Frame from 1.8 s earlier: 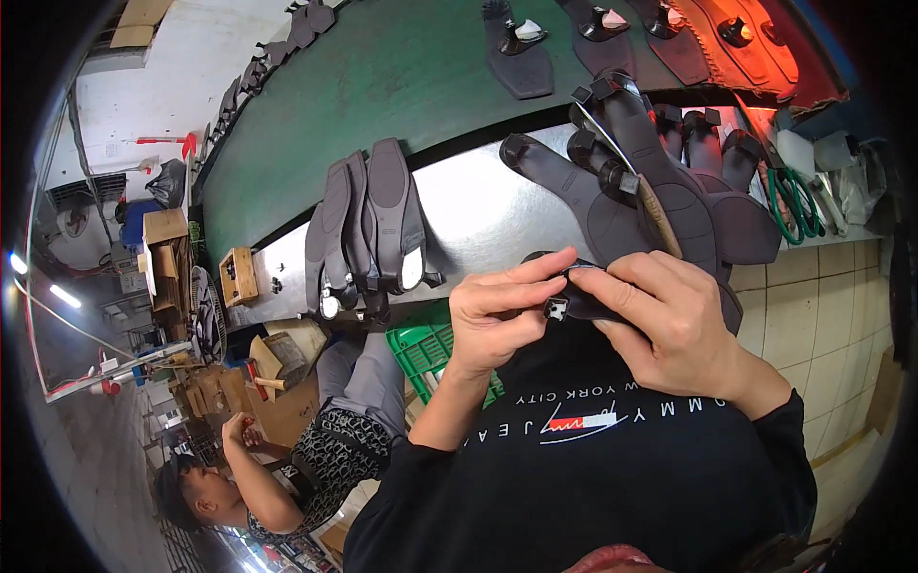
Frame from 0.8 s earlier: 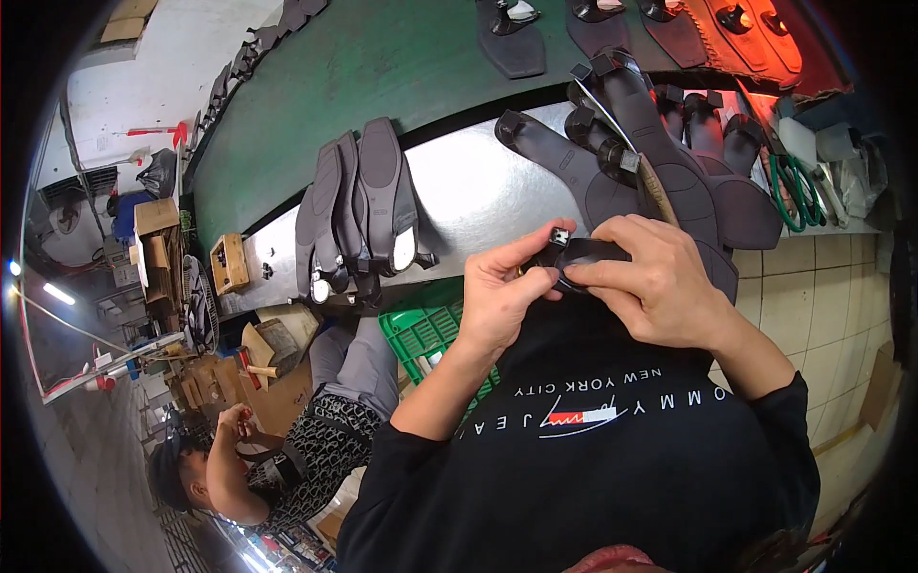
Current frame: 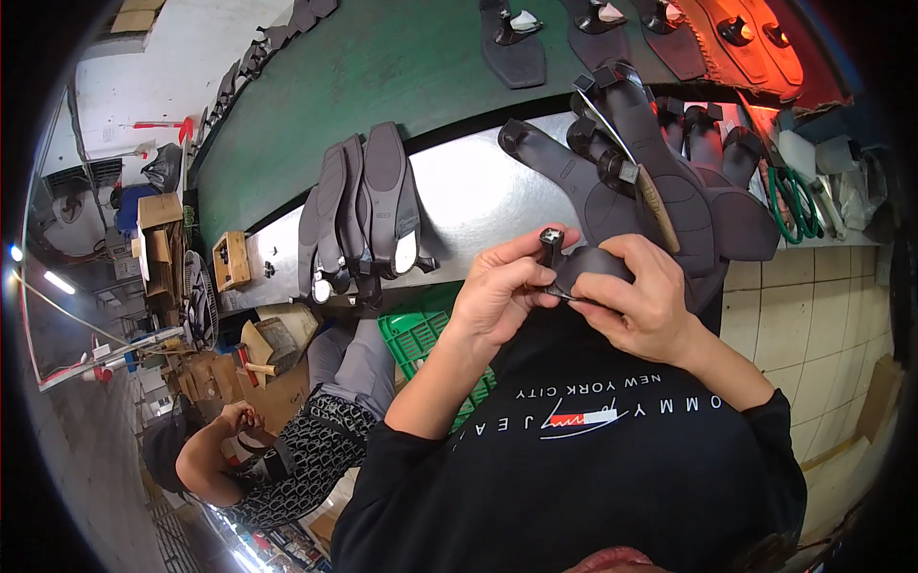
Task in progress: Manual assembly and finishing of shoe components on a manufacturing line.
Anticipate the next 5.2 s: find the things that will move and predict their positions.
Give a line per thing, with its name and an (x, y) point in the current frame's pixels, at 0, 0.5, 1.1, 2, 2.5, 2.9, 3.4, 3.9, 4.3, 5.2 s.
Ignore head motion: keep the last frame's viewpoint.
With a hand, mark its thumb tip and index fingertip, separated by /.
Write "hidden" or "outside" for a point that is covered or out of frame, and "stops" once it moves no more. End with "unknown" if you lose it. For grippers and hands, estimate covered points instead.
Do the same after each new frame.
dark heeled shoe sole: (591, 272) (584, 290) (576, 297) (562, 294) (454, 123) (574, 124) (595, 140) (622, 188) (617, 195) (450, 134)
thin metal blade with wooden handle: (635, 169) (635, 169) (635, 169) (642, 140) (606, 202) (577, 247) (580, 209) (566, 239) (555, 240) (549, 248)
left hand: (543, 272)/(559, 228) (541, 266)/(568, 252) (558, 283)/(566, 270) (474, 287)/(474, 266) (419, 217)/(437, 199) (496, 188)/(515, 188) (511, 196)/(534, 202) (456, 197)/(532, 212) (405, 220)/(510, 210) (463, 197)/(531, 194)
right hand: (583, 303)/(586, 287) (590, 296)/(605, 275) (582, 294)/(600, 276) (630, 218)/(625, 213) (634, 191)/(623, 135) (618, 266)/(607, 193) (595, 238)/(574, 216) (575, 259)/(552, 224) (581, 260)/(566, 255) (568, 267)/(570, 267)

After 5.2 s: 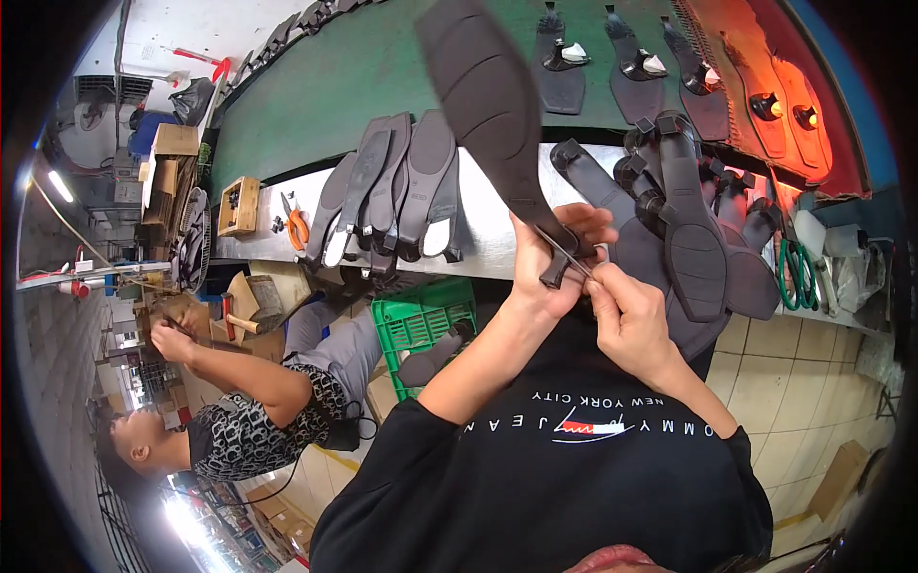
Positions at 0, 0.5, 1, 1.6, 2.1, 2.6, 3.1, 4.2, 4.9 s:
dark heeled shoe sole: (502, 136) (536, 140) (594, 170) (397, 164) (373, 172) stops
thin metal blade with wooden handle: (577, 265) hidden hidden hidden hidden (541, 327) (614, 312) (582, 310) (587, 313)
dark heeled shoe sole: (433, 360) (433, 360) (433, 360) (433, 360) (428, 359) (471, 323) (563, 327) (555, 351) (547, 350)
left hand: (508, 197)/(576, 211) (485, 181)/(563, 201) (560, 212)/(590, 230) (346, 207)/(360, 197) (459, 344)/(444, 325) (437, 287)/(419, 271) (573, 260)/(591, 245) (528, 269)/(588, 317) (530, 263)/(581, 325)
right hand: (594, 286)/(596, 287) (588, 313)/(590, 309) (580, 277)/(582, 223) (629, 246)/(628, 192) (637, 233)/(620, 198) (530, 339)/(519, 294) (586, 347)/(581, 326) (596, 329)/(580, 286) (602, 330)/(582, 293)

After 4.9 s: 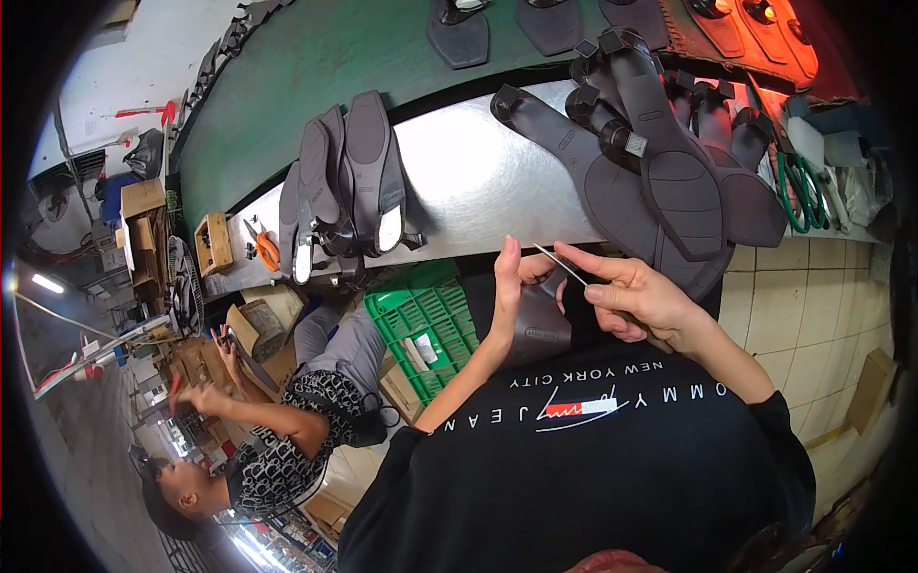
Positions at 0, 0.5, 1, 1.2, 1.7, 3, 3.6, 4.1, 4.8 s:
thin metal blade with wooden handle: (571, 274) (621, 197) (669, 111) (672, 107) (645, 119) (641, 145) stops
dark heeled shoe sole: (539, 318) (498, 287) (312, 190) (307, 177) stops
dark flat shoe sole: (459, 29) (459, 29) (459, 29) (459, 29) (454, 33) (573, 265) (591, 248) (591, 249) (575, 260)
black heel with white base: (462, 7) (462, 7) (462, 7) (462, 7) (456, 12) (521, 221) (533, 233) (531, 232) (528, 249)
left hand: (494, 234)/(569, 286) (434, 244)/(430, 226) (294, 235)/(293, 246) (269, 176)/(260, 173) (461, 16)/(430, 3) (504, 233)/(499, 193) (527, 253)/(523, 210) (527, 253)/(524, 210) (522, 273)/(525, 230)
right hand: (588, 291)/(561, 252) (671, 219)/(627, 175) (705, 160)/(689, 123) (696, 138)/(687, 107) (677, 155)/(668, 121) (614, 257)/(637, 200) (598, 279)/(585, 224) (598, 277)/(583, 220) (597, 279)/(573, 229)

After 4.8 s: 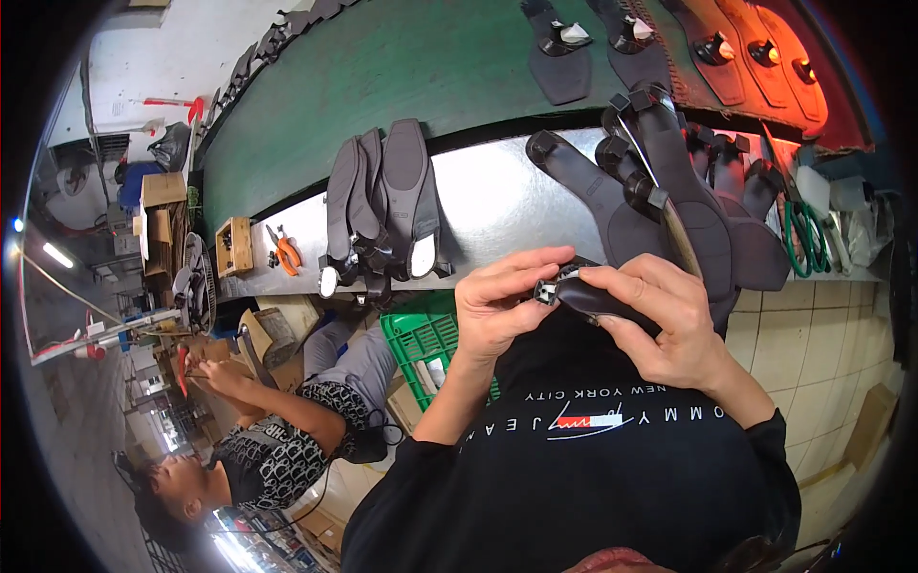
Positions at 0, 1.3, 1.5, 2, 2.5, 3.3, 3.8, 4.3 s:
dark flat shoe sole: (595, 298) (601, 292) (599, 292) (603, 299) (599, 296) (585, 317) (584, 325) (582, 267)
black heel with white base: (555, 285) (573, 280) (569, 280) (571, 275) (562, 282) (561, 318) (552, 325) (421, 312)
left hand: (548, 307)/(554, 268) (561, 298)/(577, 251) (562, 297)/(577, 253) (565, 291)/(577, 247) (552, 274)/(565, 229) (567, 298)/(582, 291) (566, 310)/(570, 304) (424, 293)/(431, 266)
right hand: (615, 316)/(598, 271) (608, 310)/(599, 298) (605, 323)/(600, 305) (600, 326)/(602, 304) (597, 328)/(600, 310) (599, 316)/(615, 313) (592, 325)/(599, 305) (682, 205)/(676, 194)

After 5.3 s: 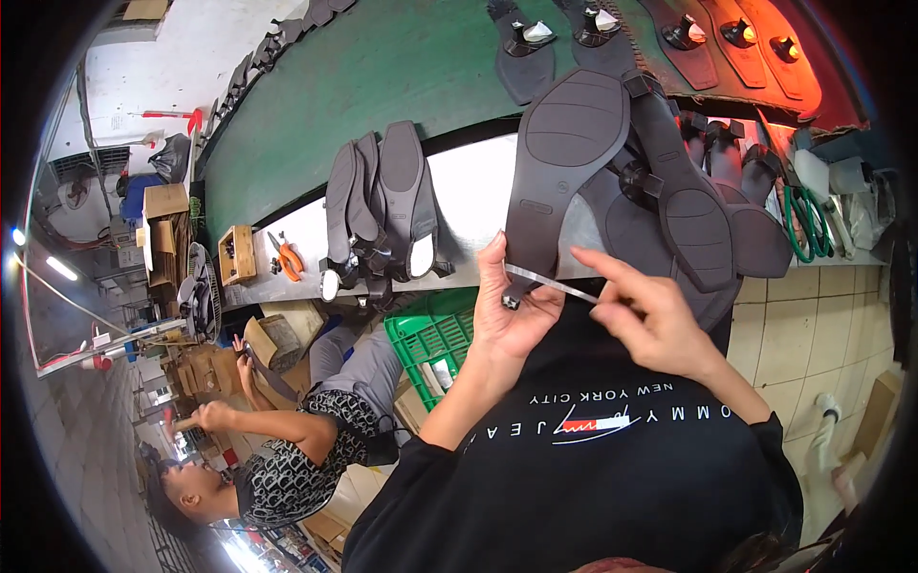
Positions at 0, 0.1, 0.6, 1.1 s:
thin metal blade with wooden handle: (574, 292) (557, 300) (565, 244) (561, 276)
dark flat shoe sole: (556, 172) (560, 173) (564, 191) (602, 195)
left hand: (493, 234)/(511, 234) (501, 235)/(522, 236) (505, 240)/(533, 244) (462, 240)/(526, 258)
right hand: (606, 308)/(587, 247) (587, 312)/(571, 244) (594, 273)/(570, 254) (576, 288)/(556, 252)

